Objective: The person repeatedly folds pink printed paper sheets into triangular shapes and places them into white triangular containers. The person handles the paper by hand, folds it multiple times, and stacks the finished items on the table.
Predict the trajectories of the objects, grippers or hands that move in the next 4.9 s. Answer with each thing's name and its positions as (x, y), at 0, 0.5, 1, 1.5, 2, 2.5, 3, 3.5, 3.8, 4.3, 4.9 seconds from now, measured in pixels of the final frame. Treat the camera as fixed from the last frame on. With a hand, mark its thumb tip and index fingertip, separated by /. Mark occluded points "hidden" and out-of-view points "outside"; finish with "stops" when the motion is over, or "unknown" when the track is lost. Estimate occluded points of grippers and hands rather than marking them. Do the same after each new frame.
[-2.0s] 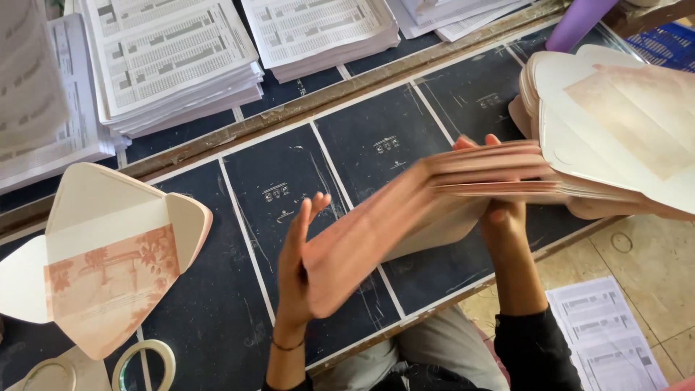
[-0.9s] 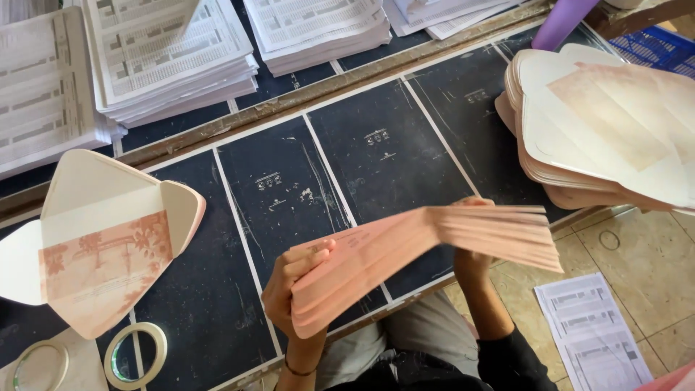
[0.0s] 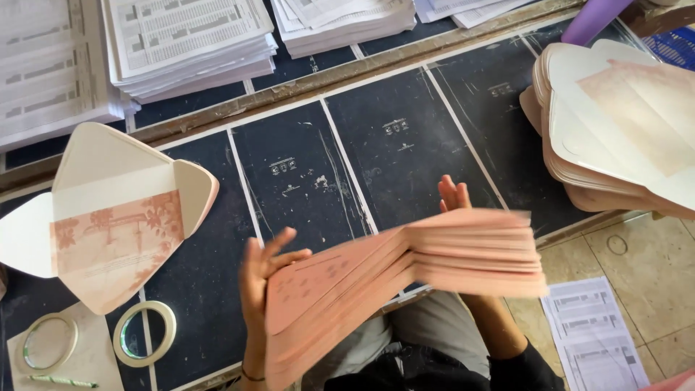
stack of pink printed envelope blanks: (407, 261) (401, 237) (391, 255) (358, 241) (379, 260) (382, 262) (384, 259) (389, 273) (423, 237) (432, 212) (432, 212)
left hand: (291, 283)/(251, 241) (302, 265)/(301, 249) (312, 310)/(294, 261) (319, 292)/(321, 296) (366, 315)/(372, 336) (392, 272)/(381, 228) (395, 273)/(340, 225) (375, 263)/(396, 237) (390, 288)/(387, 242) (387, 279)/(386, 246) (391, 288)/(403, 253)
right hand: (448, 231)/(437, 193) (451, 235)/(434, 205) (415, 268)/(420, 234) (430, 207)/(425, 188) (449, 196)/(461, 174) (436, 213)/(453, 187) (379, 293)/(371, 223) (435, 221)/(458, 182) (435, 217)/(452, 191) (382, 267)/(394, 230) (432, 221)/(449, 187)

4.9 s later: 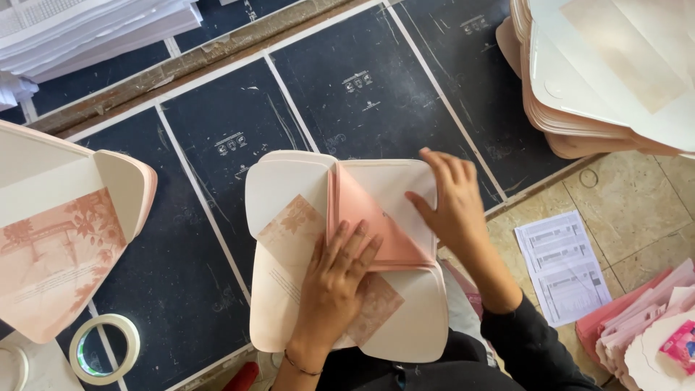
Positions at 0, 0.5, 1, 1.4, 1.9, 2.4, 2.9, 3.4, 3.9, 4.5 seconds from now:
stack of pink printed envelope blanks: (404, 195) (398, 200) (404, 199) (404, 199) (399, 200) (408, 191) (408, 191) (408, 191) (354, 257) (351, 250)
small batch of pink envelope blanks: (339, 263) (333, 270) (327, 273) (331, 275) (332, 276) (326, 280) (332, 267) (348, 212) (360, 61) (360, 61)
left hand: (370, 271)/(379, 236) (344, 275)/(372, 243) (358, 288)/(362, 250) (356, 272)/(376, 240) (360, 262)/(383, 248) (357, 293)/(366, 250) (359, 256)/(393, 226) (327, 281)/(348, 273) (348, 259)/(355, 228) (378, 265)/(368, 221)
right hand: (408, 192)/(424, 153) (413, 194)/(430, 162) (355, 287)/(346, 214) (380, 256)/(363, 194) (410, 196)/(428, 165) (364, 256)/(364, 224) (402, 258)/(389, 220) (443, 189)/(451, 179) (449, 111)/(454, 90) (421, 186)/(429, 163)

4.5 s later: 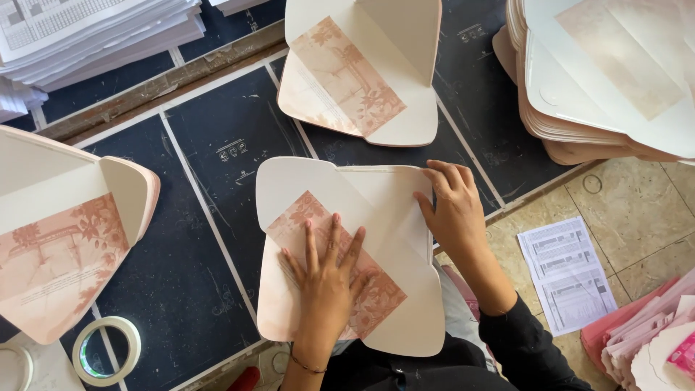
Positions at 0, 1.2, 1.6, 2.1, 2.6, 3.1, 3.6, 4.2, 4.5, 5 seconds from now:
stack of pink printed envelope blanks: (347, 255) (392, 214) (402, 195) (402, 195) (394, 205) (401, 221) (392, 188) (392, 188) (392, 188) (345, 259)
small batch of pink envelope blanks: hidden (335, 268) (333, 270) (335, 269) (333, 277) (331, 276) (327, 277) (341, 252) (348, 234) (370, 57)
left hand: (375, 270)/(365, 227) (339, 281)/(356, 240) (363, 278)/(355, 245) (374, 287)/(363, 240) (346, 269)/(369, 250) (354, 292)/(356, 251) (349, 294)/(354, 261) (343, 272)/(339, 266) (338, 293)/(333, 286) (325, 293)/(330, 269)
right hand: (418, 192)/(426, 170) (412, 196)/(427, 171) (362, 249)/(369, 217) (359, 239)/(350, 193) (416, 195)/(426, 171) (413, 191)/(416, 186) (329, 285)/(319, 222) (399, 264)/(425, 250) (432, 219)/(427, 207) (505, 57)/(504, 45)

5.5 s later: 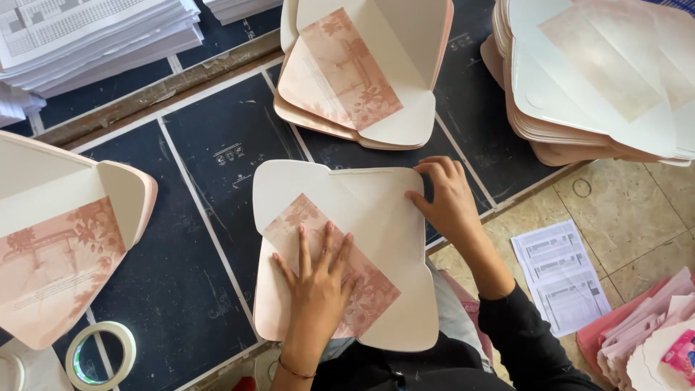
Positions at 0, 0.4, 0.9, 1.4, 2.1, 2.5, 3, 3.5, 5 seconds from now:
stack of pink printed envelope blanks: (342, 255) (345, 252) (390, 203) (389, 205) (386, 188) (386, 188) (419, 282) (382, 212) (341, 285)
small batch of pink envelope blanks: hidden hidden (335, 263) (333, 265) (327, 276) (323, 277) (323, 278) (315, 285) (328, 259)
left hand: (362, 274)/(353, 233) (359, 275)/(351, 235) (356, 280)/(362, 242) (341, 252)/(369, 238) (365, 299)/(352, 251) (358, 287)/(339, 263) (356, 252)/(372, 239) (342, 272)/(357, 243) (387, 235)/(401, 222)
right hand: (409, 194)/(418, 170) (363, 247)/(364, 206) (354, 236)/(340, 202) (409, 201)/(414, 170) (355, 252)/(355, 203) (340, 262)/(335, 208) (376, 216)/(391, 170) (396, 213)/(415, 175) (403, 256)/(413, 250)

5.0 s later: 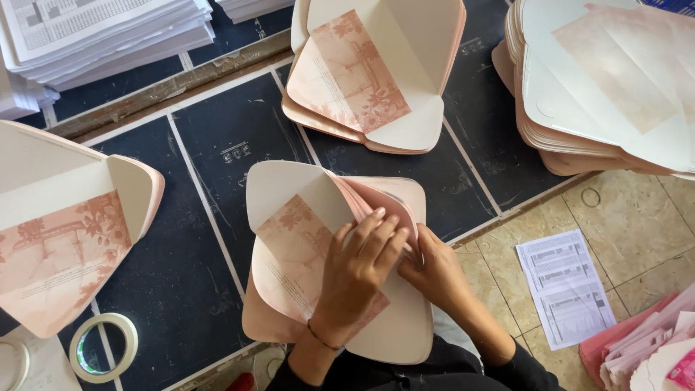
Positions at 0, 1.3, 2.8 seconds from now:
stack of pink printed envelope blanks: (342, 288) (347, 261) (346, 266)
small batch of pink envelope blanks: (331, 261) (363, 72) (363, 72)
left hand: (390, 239)/(405, 227) (364, 274)/(358, 249) (364, 288)/(363, 248)
right hand: (406, 261)/(416, 255) (411, 207)/(428, 187) (411, 209)/(417, 196)

